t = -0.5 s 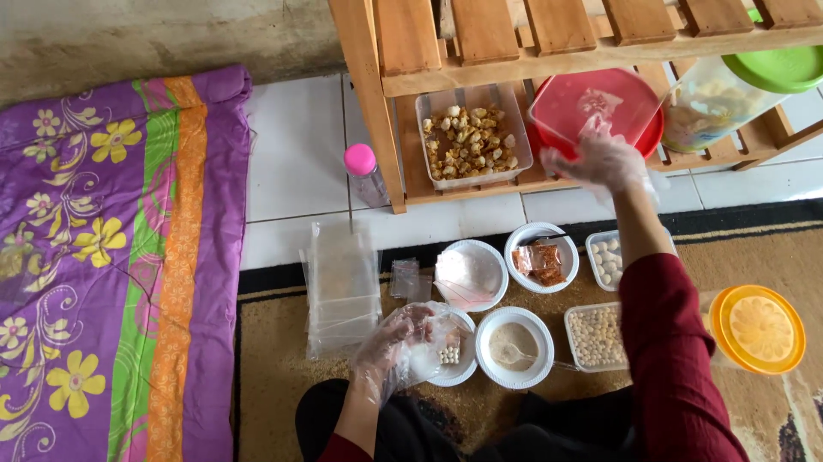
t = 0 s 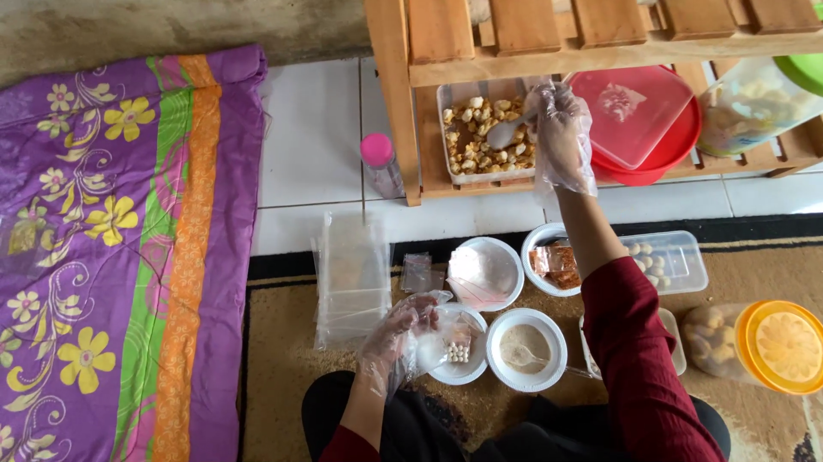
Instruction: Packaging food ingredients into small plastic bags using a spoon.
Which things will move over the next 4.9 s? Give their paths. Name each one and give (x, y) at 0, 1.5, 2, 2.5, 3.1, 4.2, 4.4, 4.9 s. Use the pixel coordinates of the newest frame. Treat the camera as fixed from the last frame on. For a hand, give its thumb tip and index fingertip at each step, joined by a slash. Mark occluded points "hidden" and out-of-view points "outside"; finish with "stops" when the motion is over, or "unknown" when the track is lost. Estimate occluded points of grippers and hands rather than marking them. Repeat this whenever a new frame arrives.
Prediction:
white plastic spoon: (517, 124) (506, 138) (519, 128) (514, 120) (498, 131) (562, 303) (594, 388) outside
small clear plastic bag: (428, 341) (436, 339) (439, 337) (438, 333) (436, 337) (494, 435) outside outside
golden fried snack piece: hidden hidden hidden hidden (478, 133) (508, 337) (529, 430) outside
left hand: (414, 316)/(434, 300) (430, 335)/(438, 297) (426, 313)/(449, 296) (429, 313)/(448, 298) (429, 312)/(451, 296) (481, 403)/(526, 364) outside/(559, 425) (530, 417)/outside
right hand: (540, 91)/(528, 100) (525, 123)/(516, 125) (535, 113)/(526, 119) (535, 117)/(536, 119) (527, 115)/(515, 121) (581, 269)/(581, 285) (620, 360)/(614, 362) outside

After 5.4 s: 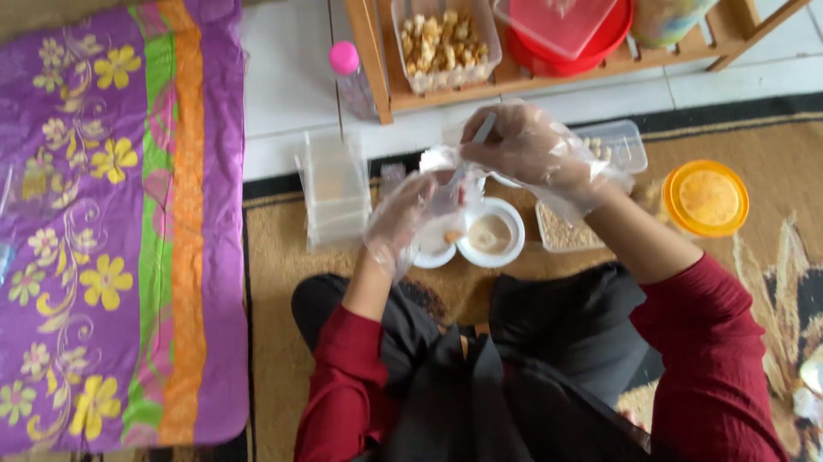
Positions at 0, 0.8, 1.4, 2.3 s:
white plastic spoon: (477, 137) (450, 38) (456, 40) (453, 194)
small clear plastic bag: (444, 216) (400, 204) (410, 203) (451, 258)
golden fried snack piece: (451, 236) (409, 217) (415, 219) (463, 282)
golden fried snack piece: hidden hidden (420, 52) (430, 254)
left hand: (430, 188)/(454, 188) (368, 186)/(389, 180) (379, 181)/(407, 173) (420, 226)/(452, 225)
right hand: (463, 155)/(462, 142) (455, 29)/(459, 35) (472, 33)/(470, 37) (448, 193)/(444, 189)

